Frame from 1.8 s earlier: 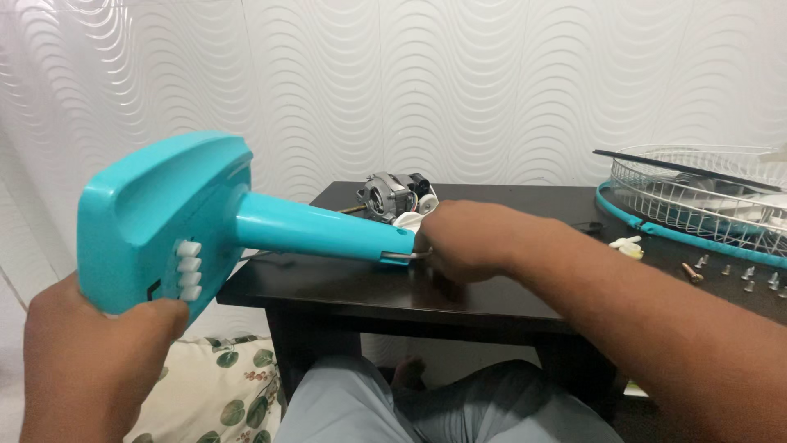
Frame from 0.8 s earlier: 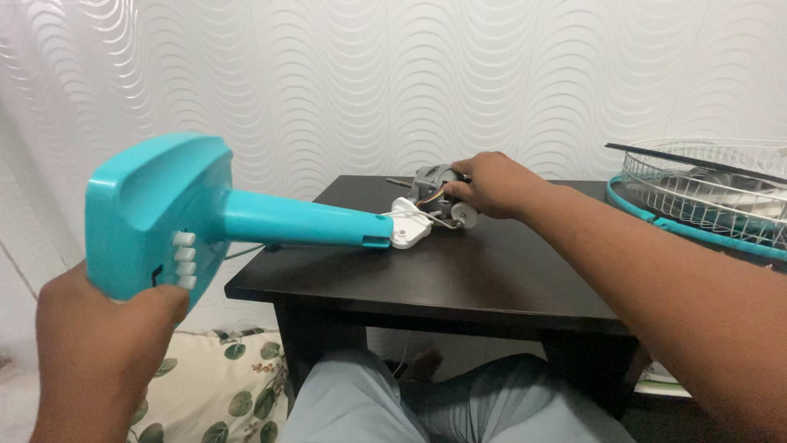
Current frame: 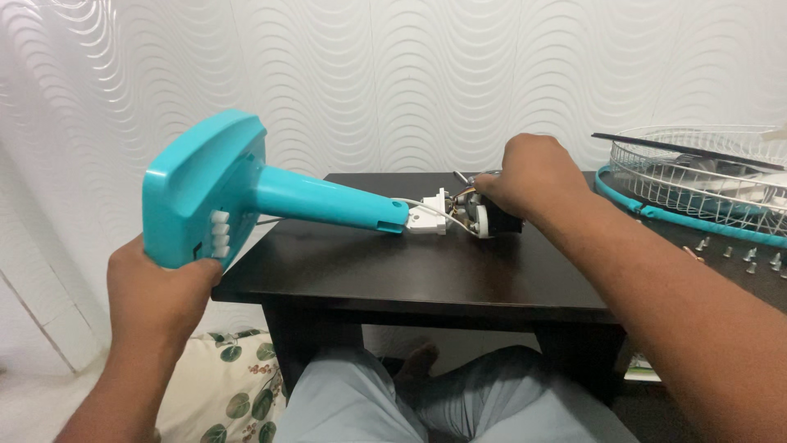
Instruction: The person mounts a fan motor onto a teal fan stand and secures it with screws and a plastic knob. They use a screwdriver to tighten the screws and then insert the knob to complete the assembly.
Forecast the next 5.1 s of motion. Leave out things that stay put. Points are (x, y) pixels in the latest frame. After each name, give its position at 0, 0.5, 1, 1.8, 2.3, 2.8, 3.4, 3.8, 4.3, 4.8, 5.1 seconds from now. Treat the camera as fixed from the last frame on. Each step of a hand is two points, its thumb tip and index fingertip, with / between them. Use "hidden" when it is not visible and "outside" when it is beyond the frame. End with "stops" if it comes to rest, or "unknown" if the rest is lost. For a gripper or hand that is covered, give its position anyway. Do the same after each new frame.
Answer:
teal fan stand: (246, 192) (230, 218) (225, 213) (224, 221) (206, 224) (170, 245) (185, 245) (210, 232) (209, 220) (184, 223) (191, 217)
grey fan motor with white bracket: (480, 209) (482, 219) (491, 219) (489, 201) (469, 183) (449, 179) (461, 201) (482, 210) (480, 206) stops
white power cord: (268, 221) (268, 221) (268, 221) (268, 221) (268, 221) (476, 195) (462, 156) (453, 181) (445, 160) (440, 166) (390, 189)
left hand: (211, 269)/(201, 257) (209, 277)/(160, 237) (398, 231)/(394, 170) (467, 233)/(438, 204) (456, 218)/(417, 195) (436, 217)/(398, 199) (438, 219)/(414, 186) (463, 241)/(438, 185) (428, 172)/(425, 174) (376, 169)/(360, 194) (355, 196)/(357, 203)
right hand: (482, 185)/(519, 185) (487, 192)/(520, 193) (488, 194)/(525, 195) (510, 211)/(488, 204) (494, 219)/(506, 186) (489, 197)/(499, 184) (482, 135)/(487, 125) (455, 149)/(451, 174) (480, 199)/(467, 182) stops

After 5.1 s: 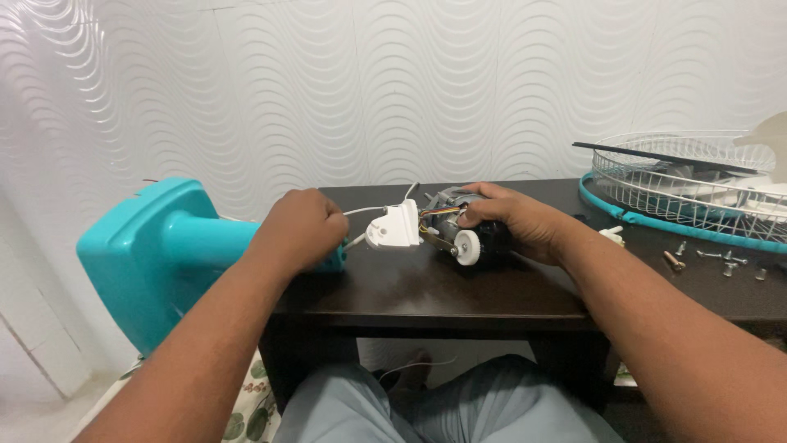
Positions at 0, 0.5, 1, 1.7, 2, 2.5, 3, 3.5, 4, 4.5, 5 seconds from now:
teal fan stand: (175, 244) (175, 247) (176, 261) (129, 239) (79, 196) (211, 146) (390, 193) (439, 230) (448, 224) (448, 227) (458, 221)
grey fan motor with white bracket: (455, 223) (453, 228) (464, 218) (432, 83) (427, 76) outside outside outside outside outside outside
white power cord: (366, 210) (382, 222) stops
left hand: (337, 216)/(340, 222) (336, 289)/(309, 231) (350, 286)/(320, 227) (309, 247)/(311, 202) (299, 207)/(292, 168) (359, 68)/(336, 45) (451, 92)/(417, 94) (469, 112)/(414, 96) (476, 78)/(430, 97) (474, 95)/(420, 99) (471, 28)/(384, 32)
right hand: (463, 219)/(451, 201) (462, 232)/(452, 199) (464, 230)/(464, 182) (436, 113)/(432, 34) (424, 101)/(423, 24) outside outside outside outside outside outside

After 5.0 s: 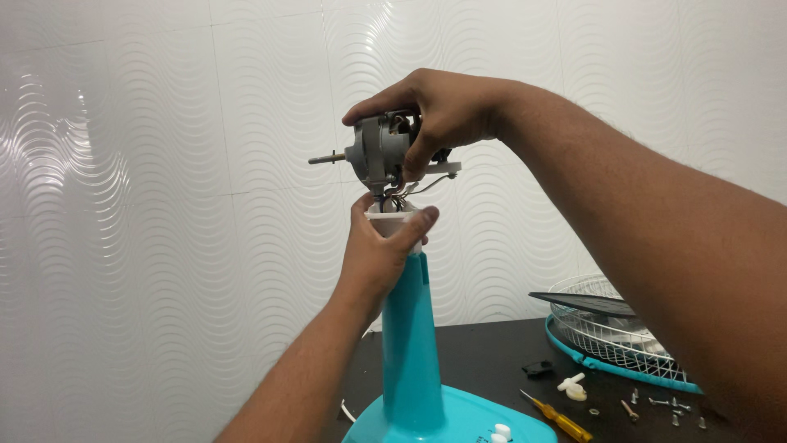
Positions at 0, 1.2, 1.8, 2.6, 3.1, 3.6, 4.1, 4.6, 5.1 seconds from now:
teal fan stand: (414, 381) (414, 381) (437, 375) (441, 370) (441, 367) (451, 359) (443, 345) (428, 372) (433, 379)
grey fan motor with white bracket: (386, 151) (390, 154) (403, 154) (420, 159) (417, 166) (411, 145) (389, 112) (363, 105) (364, 110)
left hand: (430, 216)/(369, 202) (408, 193)/(403, 195) (421, 184)/(412, 188) (430, 192)/(418, 195) (429, 202)/(416, 206) (425, 182)/(412, 183) (414, 145)/(398, 154) (401, 128)/(383, 134) (399, 132)/(391, 142)
right hand: (418, 180)/(353, 119) (406, 179)/(421, 150) (397, 296)/(417, 272) (404, 298)/(421, 260) (405, 296)/(421, 258) (415, 283)/(425, 244) (413, 253)/(429, 228) (400, 282)/(406, 249) (392, 294)/(412, 261)

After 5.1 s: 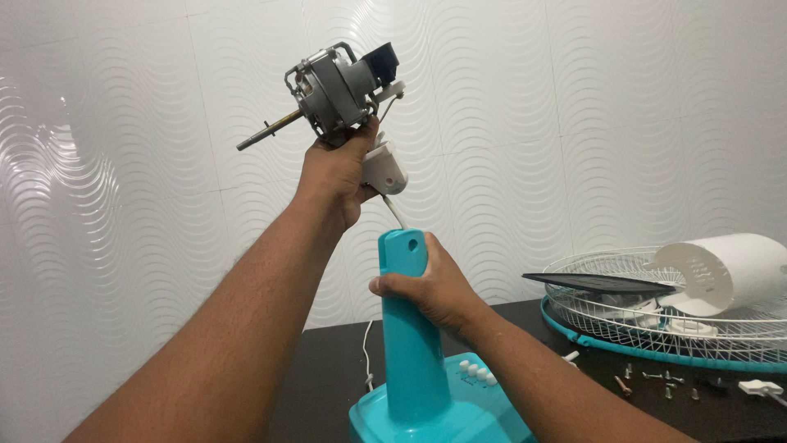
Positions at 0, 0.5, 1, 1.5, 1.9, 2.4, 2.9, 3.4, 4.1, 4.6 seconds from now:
teal fan stand: (416, 372) (421, 369) (420, 367) (419, 366) (421, 360) stops
grey fan motor with white bracket: (337, 94) (344, 83) (351, 104) (360, 113) (366, 112) (373, 131) (408, 146) (382, 157) (398, 156) (391, 154)
left hand: (374, 115)/(369, 127) (380, 111)/(375, 125) (386, 129)/(381, 139) (391, 140)/(384, 148) (395, 143)/(386, 150) (402, 162)/(394, 173) (422, 182)/(413, 185) (406, 182)/(397, 199) (412, 189)/(401, 201) (406, 189)/(395, 204)
right hand: (375, 284)/(397, 250) (394, 289)/(401, 238) (411, 278)/(400, 237) (388, 279)/(402, 243) (399, 268)/(405, 241) (395, 265)/(401, 243) stops

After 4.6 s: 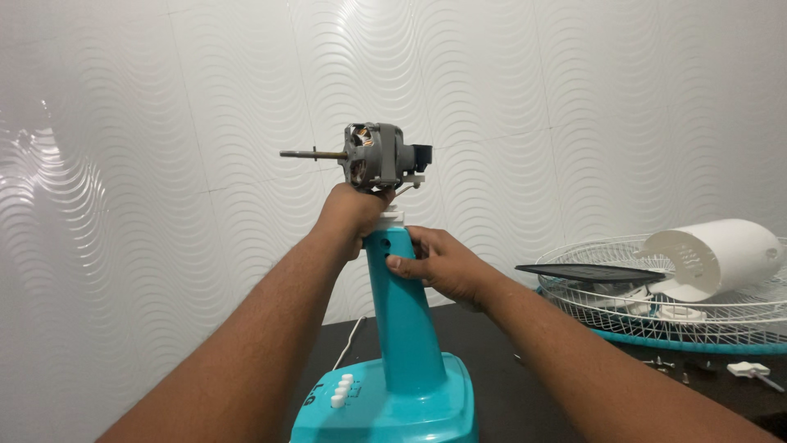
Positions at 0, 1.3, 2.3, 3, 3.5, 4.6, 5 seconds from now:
teal fan stand: (407, 359) (412, 356) (379, 373) (415, 362) (411, 367) (402, 380) (402, 377)
grey fan motor with white bracket: (378, 156) (374, 158) (369, 158) (376, 158) (367, 140) (358, 135) (360, 143)
left hand: (394, 191)/(384, 206) (393, 193)/(385, 203) (393, 196)/(382, 200) (399, 195)/(391, 200) (392, 174)/(389, 180) stops
right hand: (385, 264)/(386, 250) (372, 276)/(390, 244) (367, 315)/(424, 246) (395, 337)/(397, 263) (389, 340)/(396, 265) (377, 261)/(384, 251) (381, 270)/(405, 247)

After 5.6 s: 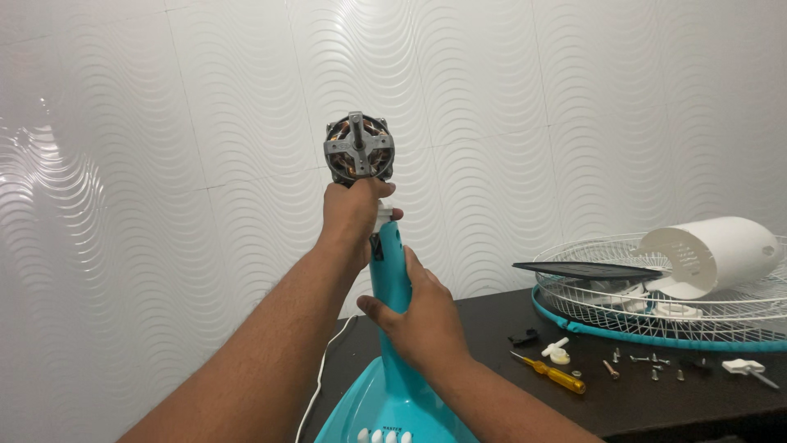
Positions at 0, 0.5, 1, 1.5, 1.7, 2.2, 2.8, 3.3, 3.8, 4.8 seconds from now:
teal fan stand: (397, 372) (396, 368) (382, 338) (380, 340) (379, 338) (377, 339) (376, 338) (378, 339) (379, 339) (390, 355)
grey fan motor with white bracket: (359, 149) (356, 151) (358, 154) (353, 157) (350, 157) (346, 158) (343, 156) (343, 157) (344, 158) (341, 153)
left hand: (387, 187)/(385, 186) (378, 192)/(380, 194) (364, 204)/(380, 194) (364, 207)/(372, 196) (364, 208)/(371, 197) (360, 206)/(363, 196) (358, 207)/(360, 194) (356, 207)/(358, 194) (357, 208)/(359, 198) (352, 203)/(357, 194)
right hand: (355, 302)/(399, 248) (356, 322)/(395, 267) (353, 342)/(401, 307) (351, 341)/(402, 309) (350, 341)/(401, 307) (347, 342)/(397, 306) (349, 342)/(400, 308) (348, 344)/(400, 308) (349, 345)/(404, 307) (530, 341)/(531, 330)

